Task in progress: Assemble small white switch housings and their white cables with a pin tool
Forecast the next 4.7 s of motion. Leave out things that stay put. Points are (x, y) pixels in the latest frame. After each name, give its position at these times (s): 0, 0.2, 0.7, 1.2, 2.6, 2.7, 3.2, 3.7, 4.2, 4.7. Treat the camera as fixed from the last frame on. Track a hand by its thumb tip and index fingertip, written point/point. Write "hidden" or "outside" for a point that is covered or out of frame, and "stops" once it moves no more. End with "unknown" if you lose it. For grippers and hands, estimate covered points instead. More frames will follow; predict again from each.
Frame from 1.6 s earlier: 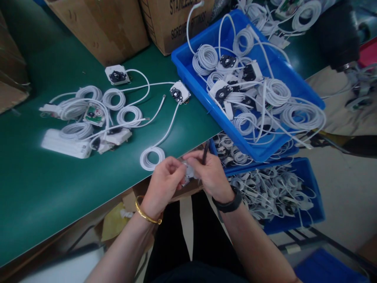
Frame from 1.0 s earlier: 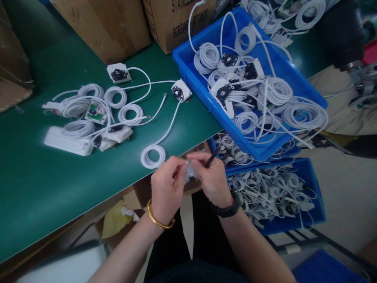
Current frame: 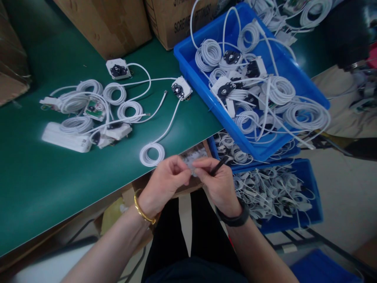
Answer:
black metal pin tool: (217, 167) (218, 166) (211, 166) (218, 168) (216, 173) (216, 170) (212, 164) (213, 166) (213, 165) (208, 169)
left hand: (195, 172)/(187, 175) (195, 169)/(188, 173) (194, 172)/(186, 173) (191, 171)/(187, 173) (193, 172)/(191, 176) (192, 169)/(192, 171) (193, 173)/(188, 171) (192, 174)/(203, 164) (192, 174)/(201, 167) (187, 170)/(189, 166)

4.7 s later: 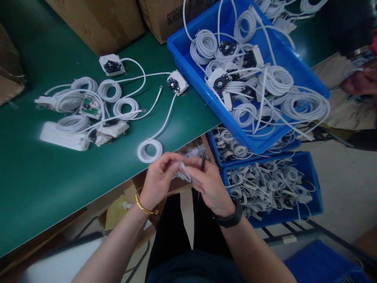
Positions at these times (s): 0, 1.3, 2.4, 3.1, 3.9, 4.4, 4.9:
black metal pin tool: (203, 162) (204, 153) (178, 148) (231, 154) hidden outside (173, 149)
coiled white cable with switch housing: (150, 150) (148, 151) (147, 152) (142, 145) outside (215, 102) (218, 96)
left hand: (182, 163)/(184, 160) (183, 170)/(188, 175) (162, 159)/(164, 170) (131, 140)/(129, 141) unknown
right hand: (183, 167)/(183, 165) (184, 152)/(181, 157) (159, 149)/(156, 156) (206, 144)/(199, 157) unknown

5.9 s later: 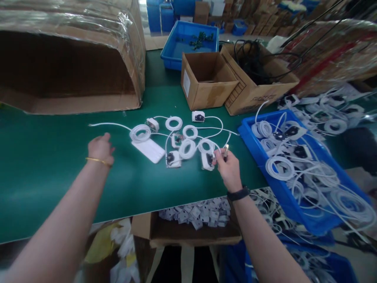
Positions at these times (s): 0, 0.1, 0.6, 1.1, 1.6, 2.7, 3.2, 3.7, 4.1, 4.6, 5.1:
black metal pin tool: (226, 153) (225, 167) (250, 183) (271, 169) (290, 189) (307, 191) (301, 195) (299, 196) (305, 201) (300, 199) (299, 198)
coiled white cable with switch housing: (187, 149) (187, 149) (211, 147) (236, 173) (234, 199) (234, 199) (231, 199) stops
left hand: (106, 129)/(123, 130) (140, 156)/(153, 156) (216, 169)/(215, 162) (220, 176)/(226, 166) (254, 183)/(254, 185) (289, 195)/(282, 201) (285, 198)/(278, 203) (278, 200)/(274, 203) (275, 204)/(276, 207) (272, 201)/(276, 203) (273, 200)/(277, 203)
right hand: (219, 151)/(217, 153) (215, 163)/(211, 164) (252, 174)/(226, 173) (257, 164)/(249, 170) (272, 181)/(258, 176) (286, 191)/(278, 187) (283, 197)/(276, 194) (279, 199)/(276, 197) (281, 203)/(281, 201) (278, 201)/(274, 198) (278, 200)/(273, 197)

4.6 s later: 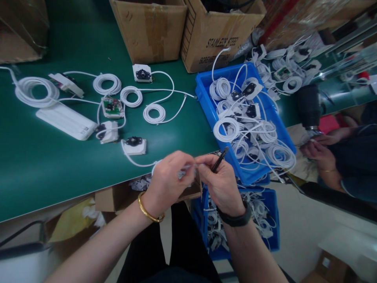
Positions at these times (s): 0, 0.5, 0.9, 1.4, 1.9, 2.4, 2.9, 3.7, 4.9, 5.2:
black metal pin tool: (219, 160) (218, 160) (222, 159) (221, 159) (217, 160) (217, 160) (215, 156) (214, 153) (211, 151) (210, 150)
left hand: (190, 167)/(194, 169) (190, 166)/(194, 169) (191, 165)/(194, 163) (191, 163)/(196, 161) (196, 162)/(194, 165) (195, 163)/(194, 168) (193, 164)/(193, 166) (190, 163)/(190, 165) (190, 160)/(188, 162) (189, 159)/(188, 161)
right hand: (197, 166)/(196, 162) (196, 164)/(196, 162) (200, 161)/(199, 159) (200, 160)/(198, 160) (199, 158)/(198, 164) (199, 158)/(198, 165) (199, 155)/(198, 167) (197, 155)/(198, 156) (195, 154)/(195, 158) (193, 154)/(193, 157)

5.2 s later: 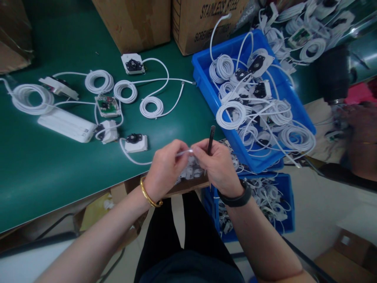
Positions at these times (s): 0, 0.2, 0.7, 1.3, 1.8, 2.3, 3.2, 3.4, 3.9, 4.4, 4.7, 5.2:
black metal pin tool: (210, 141) (207, 142) (210, 145) (215, 152) (220, 160) (222, 156) (221, 167) (220, 166) (217, 157) (219, 157) (209, 156) (199, 153)
coiled white cable with switch housing: (159, 165) (158, 165) (160, 166) (162, 165) (161, 168) (162, 167) (162, 170) (162, 170) (163, 170) stops
left hand: (188, 153)/(188, 155) (187, 153)/(185, 158) (185, 155)/(187, 138) (195, 157)/(190, 166) (196, 161)/(191, 168) (196, 161)/(195, 162) (195, 172)/(194, 173) (194, 171)/(192, 174) (193, 161)/(192, 160) (192, 162)/(193, 147) (193, 156)/(192, 141) (187, 159)/(190, 151)
right hand: (192, 147)/(193, 151) (191, 147)/(192, 151) (191, 149)/(192, 150) (198, 155)/(196, 153) (199, 160)/(197, 158) (201, 157)/(200, 150) (198, 169)/(199, 167) (198, 168)/(198, 167) (197, 160)/(197, 157) (200, 159)/(199, 156) (194, 159)/(191, 149) (184, 159)/(185, 161)

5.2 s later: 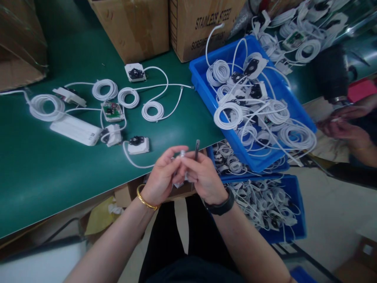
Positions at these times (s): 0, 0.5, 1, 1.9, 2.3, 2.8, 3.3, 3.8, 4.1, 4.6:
black metal pin tool: (196, 152) (199, 155) (203, 151) (200, 152) (203, 148) hidden (229, 118) (215, 129) (213, 129) (217, 136)
coiled white cable with switch housing: (164, 167) (166, 168) (169, 168) (170, 178) (178, 175) hidden (192, 142) (191, 133) (188, 133) (187, 136)
left hand: (184, 157)/(187, 150) (187, 165)/(182, 146) (182, 168)/(180, 163) (184, 167)/(185, 177) (185, 164)/(183, 174) unknown
right hand: (182, 156)/(183, 159) (184, 158)/(182, 161) (184, 156)/(185, 158) (184, 160)/(181, 149) (185, 155)/(185, 145) unknown

